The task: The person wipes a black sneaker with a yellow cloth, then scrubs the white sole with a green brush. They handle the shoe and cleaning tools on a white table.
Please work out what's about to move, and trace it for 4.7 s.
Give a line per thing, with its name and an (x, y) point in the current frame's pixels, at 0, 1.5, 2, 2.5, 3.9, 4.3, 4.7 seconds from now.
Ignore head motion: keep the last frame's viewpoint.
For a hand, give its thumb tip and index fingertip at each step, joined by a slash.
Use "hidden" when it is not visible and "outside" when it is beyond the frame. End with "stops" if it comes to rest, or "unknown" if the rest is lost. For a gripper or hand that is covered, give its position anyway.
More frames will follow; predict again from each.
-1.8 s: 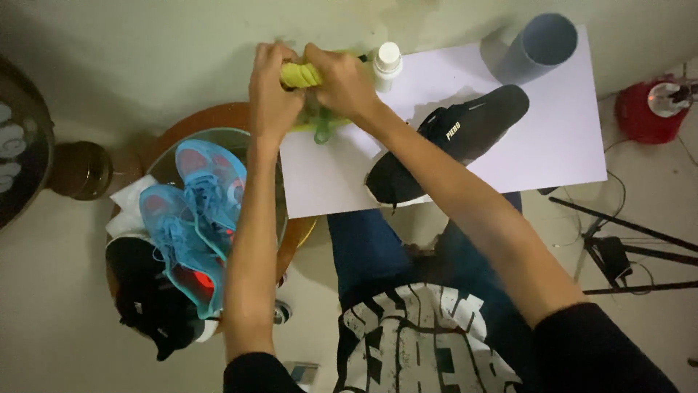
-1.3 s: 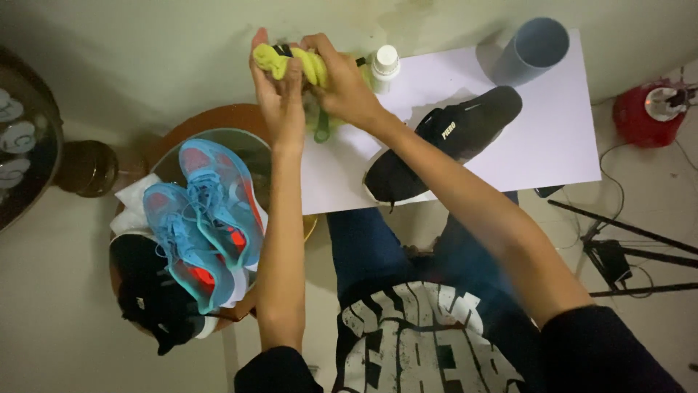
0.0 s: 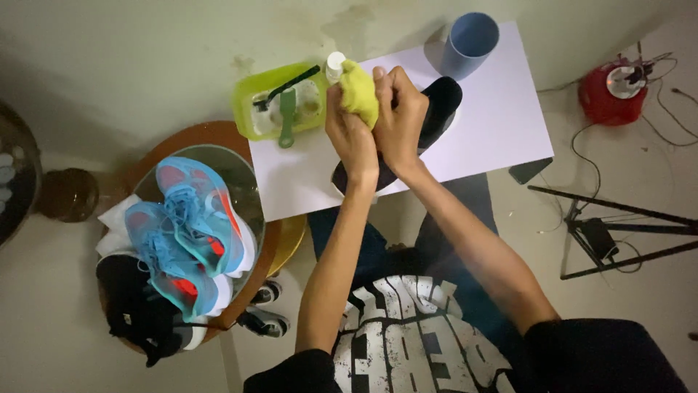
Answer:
yellow and grey cloth: (359, 94) (376, 95) (373, 111) (362, 127) (408, 152) (404, 147) (379, 152)
black sneaker with white sole: (420, 126) (420, 126) (420, 126) (420, 126) (420, 126) (398, 142) (410, 131)
left hand: (347, 105)/(354, 88) (348, 103)/(340, 98) (332, 104)/(325, 91) (343, 112)/(351, 96) (405, 132)/(388, 111) (384, 111)/(382, 113) (345, 131)/(351, 121)
right hand: (379, 75)/(389, 106) (400, 78)/(413, 97) (390, 89)/(405, 95) (369, 97)/(333, 79) (405, 116)/(407, 132) (402, 107)/(401, 123) (403, 123)/(423, 148)

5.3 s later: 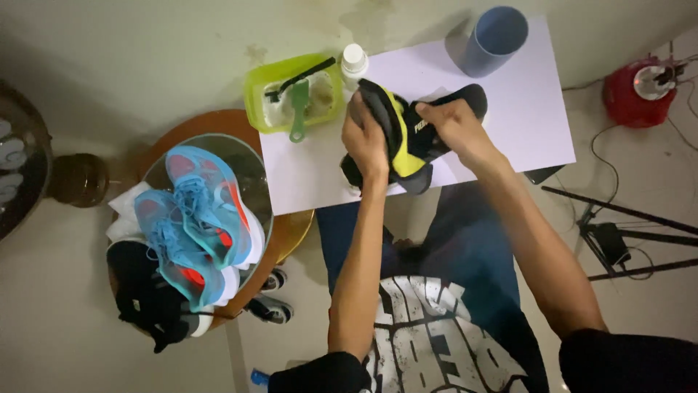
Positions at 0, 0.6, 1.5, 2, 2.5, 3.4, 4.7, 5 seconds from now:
yellow and grey cloth: (393, 136) (378, 186) (383, 174) (393, 140) (412, 158) (440, 155) (415, 149) (398, 145)
black sneaker with white sole: (420, 133) (422, 140) (425, 140) (444, 143) (436, 152) (436, 154) (459, 150) (443, 145)
left hand: (365, 102)/(367, 100) (385, 181)/(376, 178) (367, 153)/(365, 127) (376, 110)/(375, 98) (458, 144)/(468, 131) (453, 169)/(484, 156) (405, 114)/(415, 111) (423, 127)/(427, 114)
right hand: (419, 110)/(434, 142) (427, 107)/(433, 135) (440, 112)/(433, 132) (445, 147)/(445, 181) (432, 165)/(431, 185) (430, 183)/(430, 199) (423, 182)/(422, 190) (418, 183)/(423, 196)

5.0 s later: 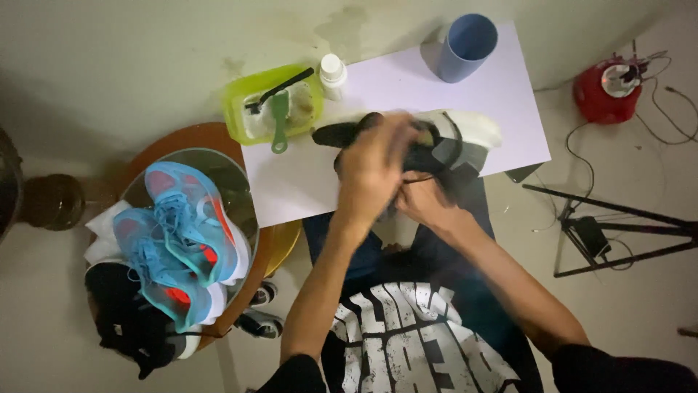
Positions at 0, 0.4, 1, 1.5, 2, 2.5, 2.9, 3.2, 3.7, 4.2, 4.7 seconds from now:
yellow and grey cloth: (376, 147) (390, 166) (346, 132) (330, 154) (313, 156) (348, 156) (351, 158) (359, 160) (354, 160) (349, 169) (368, 162)
black sneaker with white sole: (420, 145) (433, 148) (392, 115) (381, 125) (389, 138) (385, 142) (389, 148) (396, 143) (397, 125) (390, 114) (394, 108)
left hand: (400, 129)/(403, 116) (368, 131)/(383, 126) (422, 159)/(442, 137) (367, 161)/(390, 158) (284, 121)/(294, 103) (357, 106)/(336, 120) (361, 109)/(359, 134) (377, 122)/(375, 124) (372, 125)/(356, 113) (357, 148)/(351, 139) (375, 147)/(376, 136)
right hand: (401, 185)/(406, 197) (395, 173)/(401, 180) (384, 186)/(382, 185) (408, 205)/(385, 201) (390, 161)/(408, 103) (366, 162)/(376, 110) (375, 165)/(381, 114) (386, 156)/(394, 106) (396, 137)/(403, 88) (406, 119)/(414, 69) (413, 114)/(422, 65)

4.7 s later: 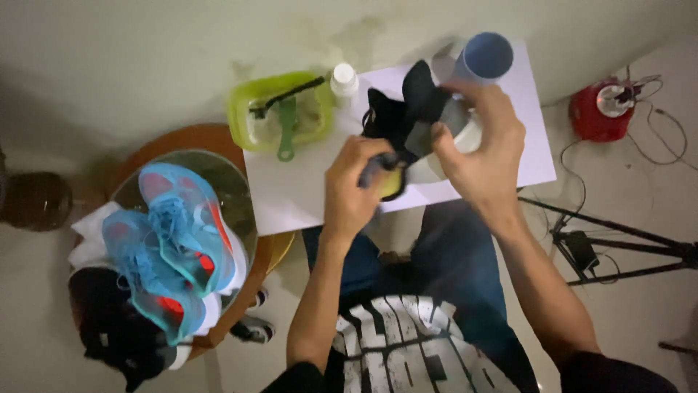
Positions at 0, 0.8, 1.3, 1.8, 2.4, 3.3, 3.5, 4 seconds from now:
yellow and grey cloth: (382, 178) (380, 178) (396, 150) (368, 132) (375, 131) (426, 159) (445, 165) (415, 167)
black sneaker with white sole: (414, 126) (416, 126) (403, 126) (397, 140) (387, 161) (365, 158) (379, 162) (431, 177)
left hand: (389, 163)/(392, 152) (381, 172)/(390, 153) (405, 129)/(421, 123) (387, 105)/(416, 95) (394, 87)/(396, 61) (434, 139)/(448, 115) (453, 150)/(463, 126) (434, 122)/(439, 87)
right hand: (434, 133)/(447, 85) (448, 126)/(449, 89) (447, 136)/(427, 94) (388, 158)/(431, 118) (374, 180)/(431, 128) (461, 146)/(481, 121) (480, 142)/(479, 122) (439, 156)/(423, 102)

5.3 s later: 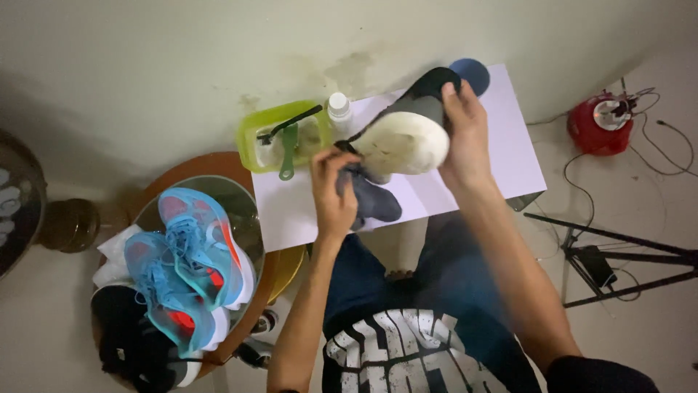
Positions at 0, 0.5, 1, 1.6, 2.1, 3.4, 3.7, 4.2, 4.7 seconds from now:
yellow and grey cloth: (366, 193) (340, 148) (387, 100) (403, 129) (396, 107) (405, 111) stops
black sneaker with white sole: (401, 129) (441, 170) (426, 185) (407, 187) (396, 184) (394, 174) (354, 120) (344, 138) (361, 149)
left hand: (341, 169)/(356, 156) (314, 118)/(306, 90) (371, 79)/(367, 65) (412, 129)/(414, 135) (404, 115)/(413, 107) (369, 233)/(350, 151) (358, 169)/(328, 133) (340, 156)/(334, 137) (349, 152)/(351, 140)
right hand: (448, 88)/(438, 89) (477, 124)/(466, 133) (476, 159)/(474, 168) (455, 164)/(452, 168) (450, 157)/(447, 165) (411, 124)/(409, 130) (378, 68)/(382, 83) (351, 113)/(346, 101) (367, 126)/(370, 124)

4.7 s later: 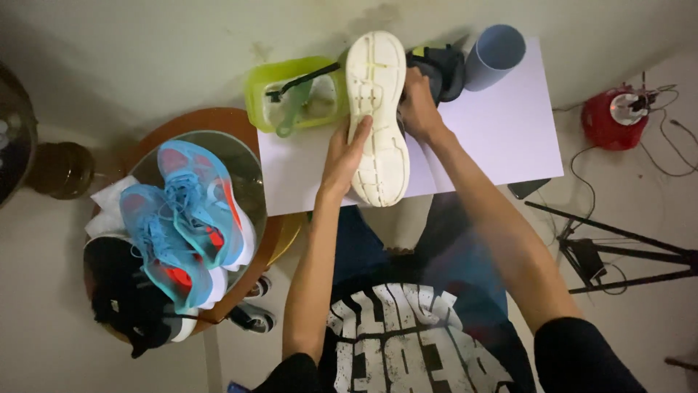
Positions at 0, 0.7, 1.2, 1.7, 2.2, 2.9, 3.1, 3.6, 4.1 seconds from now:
green scrub brush: (294, 108) (294, 108) (303, 103) (298, 103) (298, 110) (366, 130) (372, 116) (365, 123) (356, 93)
left hand: (367, 118)/(368, 107) (350, 114)/(345, 116) (293, 114)/(295, 106) (289, 112)/(290, 102) (299, 131)/(292, 121) (363, 147)/(353, 134) (373, 132)/(363, 129) (368, 136)/(361, 136) (361, 110)/(351, 110)
right hand: (385, 94)/(389, 92) (396, 134)/(408, 96) (397, 138)/(407, 100) (397, 138)/(407, 100) (398, 135)/(407, 99) (400, 137)/(408, 101) (399, 137)/(408, 102) (401, 135)/(406, 100) (400, 138)/(402, 105)

